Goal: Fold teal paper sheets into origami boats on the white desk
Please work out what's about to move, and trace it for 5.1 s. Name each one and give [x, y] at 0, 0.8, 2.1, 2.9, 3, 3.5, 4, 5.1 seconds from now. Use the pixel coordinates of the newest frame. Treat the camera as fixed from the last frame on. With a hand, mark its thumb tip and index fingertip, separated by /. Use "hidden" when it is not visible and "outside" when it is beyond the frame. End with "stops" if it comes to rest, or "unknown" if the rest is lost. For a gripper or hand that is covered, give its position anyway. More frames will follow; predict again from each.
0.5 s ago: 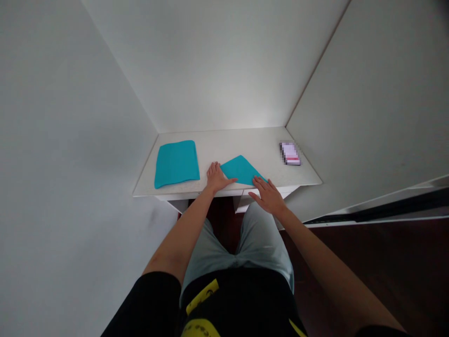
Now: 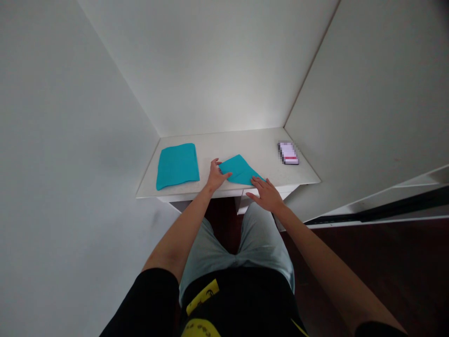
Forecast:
folded teal origami paper: [240, 170] [241, 175] [232, 177] [239, 179] [240, 179] [237, 181] stops
right hand: [247, 193]/[249, 180] [243, 195]/[243, 184] [233, 179]/[230, 170] [247, 193]/[247, 177] [247, 194]/[246, 177] [247, 189]/[245, 179] [247, 181]/[246, 179] [249, 190]/[247, 181]

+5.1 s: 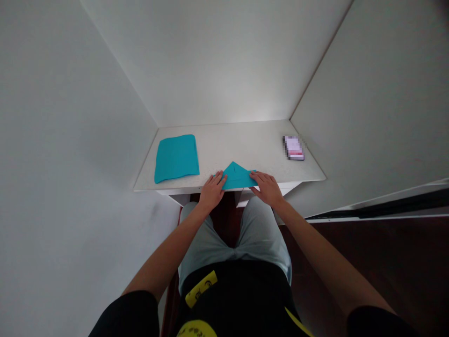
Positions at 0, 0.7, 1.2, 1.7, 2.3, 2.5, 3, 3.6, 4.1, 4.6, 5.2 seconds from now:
left hand: [223, 189]/[227, 177] [219, 174]/[216, 163] [223, 191]/[225, 181] [222, 179]/[221, 178] [223, 177]/[220, 168] [222, 175]/[220, 166] [227, 177]/[222, 164] [228, 177]/[221, 164] [219, 173]/[219, 173] [220, 178]/[220, 167] [224, 183]/[232, 178]
right hand: [251, 186]/[248, 176] [253, 167]/[254, 161] [235, 181]/[230, 176] [235, 181]/[230, 176] [237, 193]/[233, 178] [249, 186]/[244, 181] [246, 174]/[247, 174] [245, 188]/[243, 179] [251, 172]/[250, 169] [251, 174]/[246, 164] [249, 179]/[243, 176]

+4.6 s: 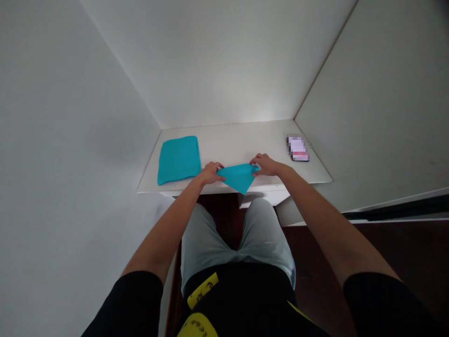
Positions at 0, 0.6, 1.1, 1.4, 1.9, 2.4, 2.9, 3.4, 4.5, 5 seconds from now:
left hand: [223, 179]/[222, 168] [226, 184]/[234, 179] [227, 194]/[230, 179] [223, 189]/[227, 183] [223, 175]/[221, 175] [224, 175]/[222, 174] [226, 187]/[229, 177] [228, 180]/[229, 178] [237, 184]/[241, 174] [237, 184]/[241, 173]
right hand: [253, 175]/[248, 165] [251, 180]/[245, 177] [247, 193]/[245, 174] [252, 187]/[251, 176] [254, 173]/[258, 171] [229, 185]/[225, 175] [229, 186]/[224, 175] [232, 181]/[229, 182] [247, 165]/[247, 159] [248, 164]/[246, 165]

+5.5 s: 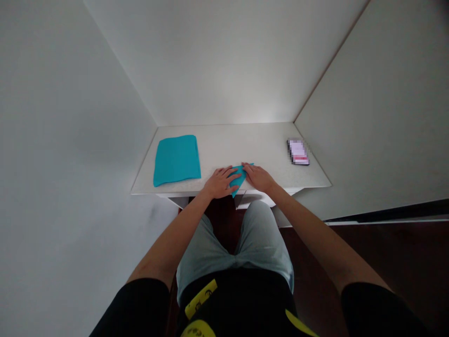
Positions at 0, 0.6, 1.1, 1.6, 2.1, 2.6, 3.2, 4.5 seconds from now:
folded teal origami paper: [238, 177] [238, 172] [240, 180] [240, 179] [243, 171] [234, 168] [234, 178] [237, 181]
left hand: [237, 187]/[241, 176] [229, 178]/[229, 172] [229, 188]/[228, 182] [228, 186]/[229, 184] [227, 185]/[230, 184] [228, 183]/[227, 169] [222, 179]/[228, 172] [227, 186]/[228, 179]
right hand: [245, 175]/[240, 169] [252, 181]/[251, 171] [255, 188]/[255, 184] [253, 186]/[253, 182] [246, 171]/[257, 160] [238, 173]/[245, 154] [244, 182]/[236, 175] [245, 189]/[242, 180]

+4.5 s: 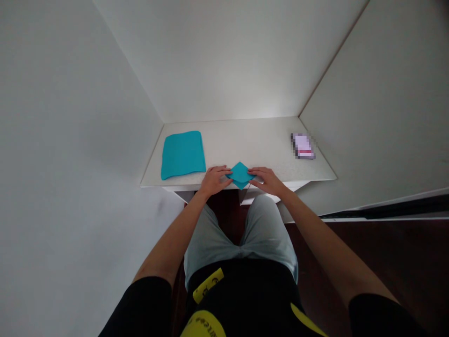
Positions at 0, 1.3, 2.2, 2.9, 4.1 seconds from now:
left hand: [231, 180]/[232, 173] [246, 186]/[247, 171] [232, 168]/[231, 169] [231, 179]/[238, 175] [235, 173]/[235, 174]
right hand: [249, 182]/[246, 174] [247, 178]/[242, 168] [253, 165]/[251, 164] [255, 172]/[251, 174] [252, 174]/[251, 165]

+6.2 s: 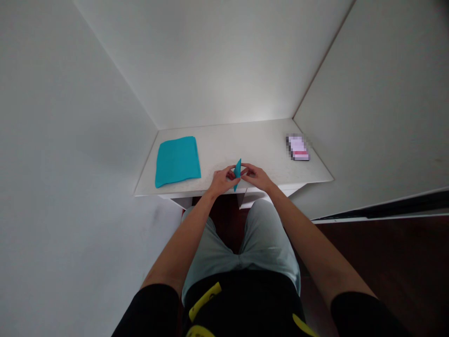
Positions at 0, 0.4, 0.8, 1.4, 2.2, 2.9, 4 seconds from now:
left hand: [239, 179]/[238, 168] [238, 179]/[238, 167] [234, 177]/[237, 165] [231, 173]/[236, 170] [235, 167]/[236, 169] [229, 173]/[220, 159] [234, 178]/[235, 169]
right hand: [240, 177]/[237, 165] [240, 176]/[237, 165] [243, 174]/[238, 164] [245, 169]/[243, 170] [239, 167]/[242, 172] [253, 160]/[254, 162] [247, 165]/[250, 162]

